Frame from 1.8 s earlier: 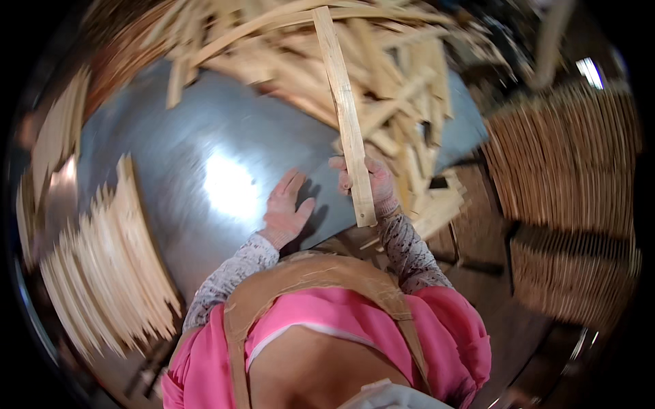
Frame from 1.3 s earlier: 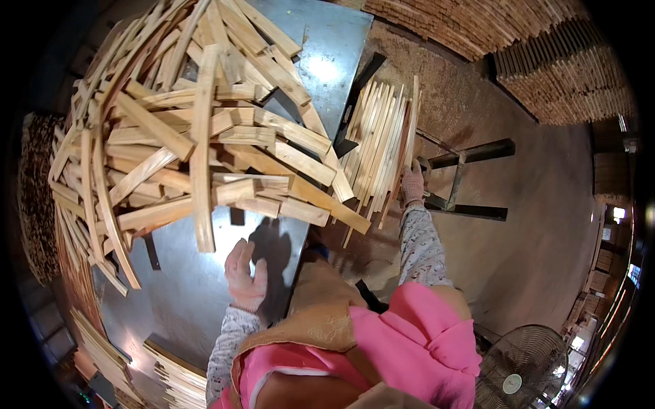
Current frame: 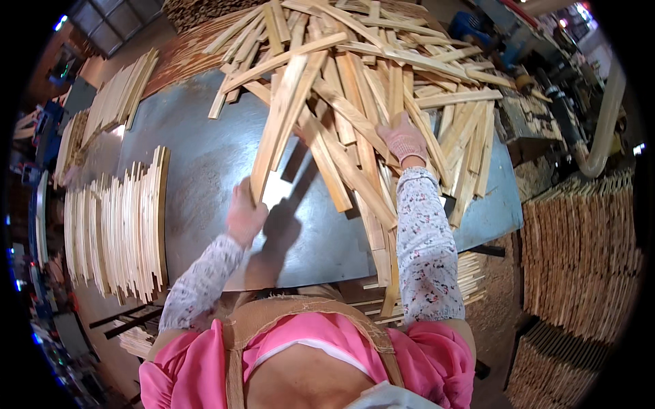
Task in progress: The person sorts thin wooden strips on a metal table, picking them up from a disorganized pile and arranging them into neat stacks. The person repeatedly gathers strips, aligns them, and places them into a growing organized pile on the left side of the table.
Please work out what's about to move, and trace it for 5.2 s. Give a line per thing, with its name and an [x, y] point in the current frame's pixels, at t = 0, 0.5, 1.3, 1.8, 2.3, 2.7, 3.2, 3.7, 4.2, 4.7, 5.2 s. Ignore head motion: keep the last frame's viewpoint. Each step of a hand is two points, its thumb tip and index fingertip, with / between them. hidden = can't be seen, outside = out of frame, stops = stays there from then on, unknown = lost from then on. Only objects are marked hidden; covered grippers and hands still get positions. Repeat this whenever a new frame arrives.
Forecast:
wooden strip: [274, 125] [282, 134] [178, 249] [191, 230] hidden hidden hidden hidden hidden hidden hidden
tan wooden strip: [298, 107] [259, 148] [211, 207] [218, 191] hidden hidden hidden hidden hidden hidden hidden
wooden strip: hidden hidden [302, 98] [242, 132] hidden hidden hidden hidden hidden hidden hidden
bundle of wooden strips: hidden hidden hidden hidden [218, 222] [223, 207] [215, 205] [214, 212] [228, 214] [188, 213] [202, 209]
wooden strip: hidden hidden hidden hidden [299, 149] [238, 170] hidden hidden hidden hidden hidden
wooden strip: hidden hidden hidden hidden hidden hidden hidden [312, 147] [241, 198] hidden hidden
left hand: [266, 199]/[256, 177] [289, 180]/[281, 162] [206, 269]/[215, 263] [213, 235]/[226, 240] [201, 240]/[232, 235] [202, 231]/[235, 228] [193, 229]/[231, 222] [189, 234]/[228, 229] [205, 246]/[234, 242] [202, 254]/[183, 238] [219, 268]/[190, 251]
right hand: [389, 129]/[409, 119] [385, 137]/[403, 130] [317, 148]/[326, 115] [252, 167]/[263, 137] [257, 230]/[261, 202] [257, 222]/[263, 206] [274, 136]/[291, 117] [325, 199]/[336, 177] [241, 227]/[242, 225] [289, 141]/[293, 118] [224, 224]/[229, 205]

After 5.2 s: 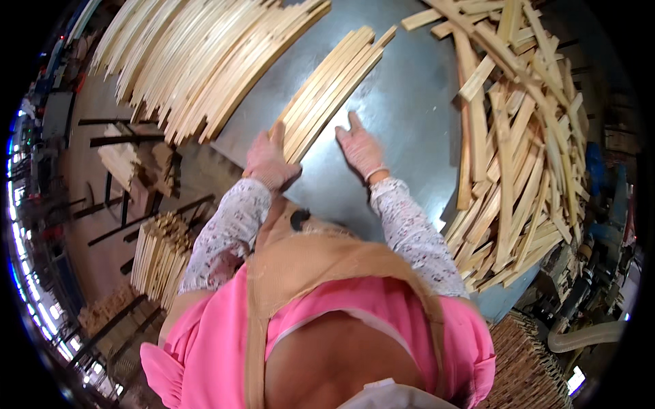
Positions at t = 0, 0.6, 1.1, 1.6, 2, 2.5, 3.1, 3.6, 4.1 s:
bundle of wooden strips: [325, 94] outside outside outside outside outside outside outside outside
flat wooden strip: hidden [479, 61] [479, 61] [479, 61] [479, 61] [479, 61] [479, 61] [479, 61] [452, 41]
left hand: [296, 167]/[275, 124] outside outside outside outside outside outside outside outside
right hand: [340, 130]/[355, 114] [387, 96]/[399, 95] [389, 117]/[402, 105] [396, 118]/[411, 113] outside outside outside outside [412, 7]/[420, 0]

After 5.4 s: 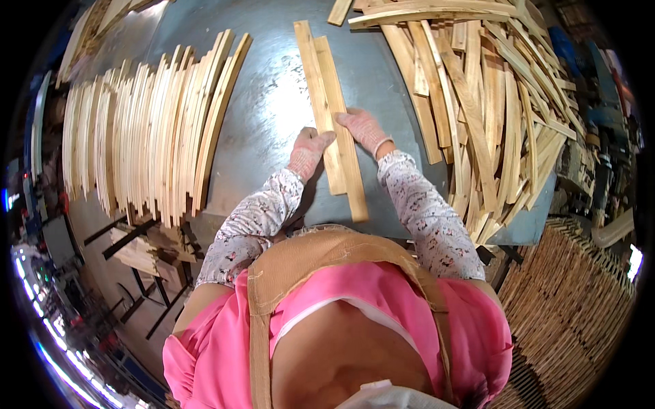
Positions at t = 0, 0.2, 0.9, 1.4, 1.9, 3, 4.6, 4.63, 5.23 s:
flat wooden strip: [342, 128] [321, 117] [255, 55] outside outside stops
wooden strip: [319, 102] [288, 80] [224, 79] hidden hidden hidden hidden hidden hidden
wooden strip: hidden hidden [364, 10] [338, 8] [382, 11] [229, 62] [262, 74] stops
left hand: [331, 134]/[323, 136] [281, 146]/[270, 141] [241, 100]/[244, 100] outside [352, 42]/[353, 20] [228, 130]/[230, 126] [251, 170]/[236, 145] [251, 171]/[236, 147] [250, 177]/[236, 153]
right hand: [338, 116]/[343, 117] [325, 106]/[324, 112] [265, 58]/[261, 61] [316, 48]/[314, 51] [360, 37]/[363, 38] [250, 122]/[252, 108] [310, 11]/[318, 3] [314, 6]/outside [317, 12]/outside

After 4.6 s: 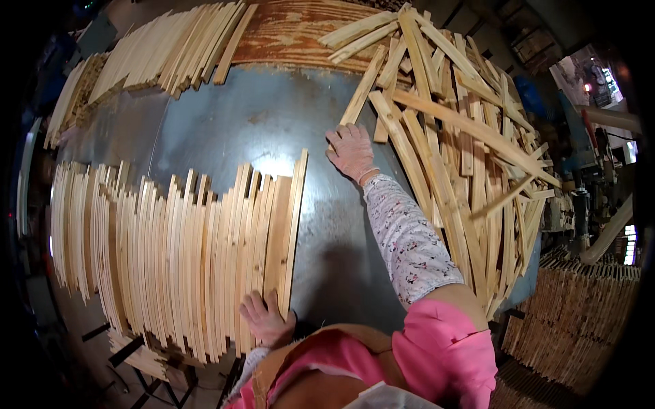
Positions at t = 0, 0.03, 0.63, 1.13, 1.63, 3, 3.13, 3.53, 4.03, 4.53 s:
wooden strip: [363, 87] [365, 77] [395, 60] [395, 60] [395, 60] hidden hidden hidden hidden hidden
wooden strip: hidden hidden hidden [474, 153] [341, 204] hidden hidden hidden hidden hidden
wooden strip: hidden hidden hidden hidden hidden [378, 233] [357, 234] hidden hidden hidden
bundle of wooden strips: hidden hidden hidden hidden hidden [342, 231] [342, 238] [344, 242] [342, 235] [336, 245]
wooden strip: hidden hidden hidden hidden hidden hidden hidden [416, 217] [421, 196] [418, 239]
left hand: [289, 313]/[271, 292] [289, 314]/[272, 293] [284, 315]/[268, 295] [297, 305]/[275, 280] [343, 251]/[341, 245] [327, 264]/[334, 268] [331, 268]/[340, 276] [325, 263]/[345, 268] [327, 252]/[345, 261] [315, 249]/[341, 260]
right hand: [330, 143]/[335, 132] [332, 135]/[337, 124] [346, 156]/[348, 131] [447, 186]/[466, 177] [449, 205]/[460, 195] [359, 279]/[359, 269] [348, 284]/[347, 272] [451, 273]/[460, 265] [414, 233]/[433, 216] [423, 245]/[423, 232]

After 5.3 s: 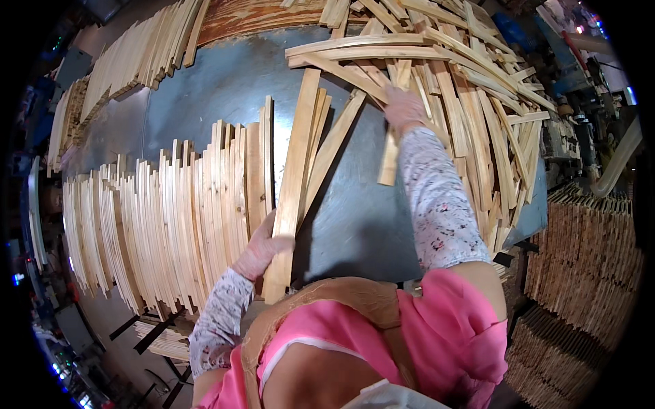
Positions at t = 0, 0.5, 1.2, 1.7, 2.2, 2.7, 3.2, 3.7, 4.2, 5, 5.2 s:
bundle of wooden strips: [297, 179] [339, 195] [339, 212] [299, 171] [146, 67] [155, 47] [121, 70] [135, 61] [128, 72] hidden hidden
knotty wooden strip: hidden hidden [284, 172] [284, 158] [284, 158] [284, 158] [284, 158] [284, 158] [284, 158] [342, 192] [336, 176]
left hand: [293, 238]/[288, 209] [334, 237]/[318, 213] [290, 255]/[283, 237] [328, 241]/[304, 210] [171, 108]/[154, 100] [164, 73]/[156, 69] [132, 95]/[121, 92] [134, 82]/[124, 77] [277, 214]/[264, 178] [285, 217]/[258, 209] [297, 219]/[270, 205]
right hand: [386, 99]/[387, 89] [338, 197]/[358, 186] [330, 200]/[367, 174] [327, 176]/[316, 155] [322, 161]/[327, 139] [331, 168]/[336, 147] [334, 159]/[341, 137] [332, 164]/[338, 143] [325, 157]/[332, 138] [332, 212]/[348, 182] [327, 201]/[346, 172]

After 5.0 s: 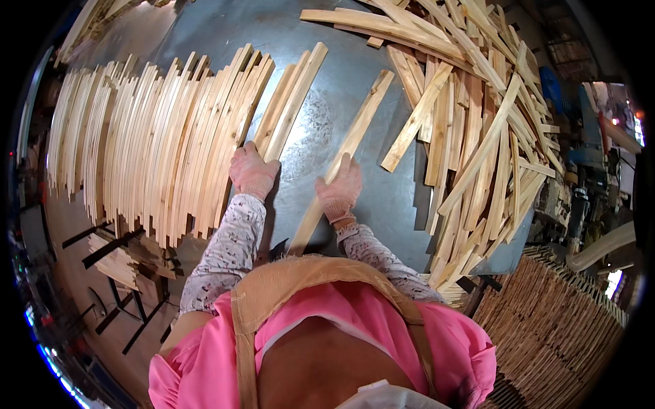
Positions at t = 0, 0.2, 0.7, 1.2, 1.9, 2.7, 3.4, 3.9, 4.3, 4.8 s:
knotty wooden strip: [341, 158] [341, 141] [341, 144] [485, 290] [443, 271] hidden hidden hidden hidden hidden
small bunch of wooden strips: [287, 107] [294, 111] [297, 127] [264, 126] [335, 180] hidden hidden hidden hidden hidden
wooden strip: hidden hidden hidden hidden hidden hidden [401, 97] [412, 78] [227, 175] [246, 180]
left hand: [274, 165]/[250, 148] [286, 171]/[265, 148] [286, 185]/[268, 164] [244, 181]/[229, 153] [352, 219]/[364, 191] [328, 240]/[318, 218] [133, 213]/[127, 221] [118, 222]/[121, 219] [147, 207]/[135, 203] [235, 196]/[221, 177]
right hand: [322, 176]/[349, 152] [322, 163]/[351, 142] [325, 163]/[335, 147] [470, 282]/[476, 282] [440, 267]/[437, 265] [403, 195]/[405, 184] [247, 206]/[267, 182] [384, 95]/[397, 102] [261, 219]/[270, 208] [260, 74]/[272, 66]

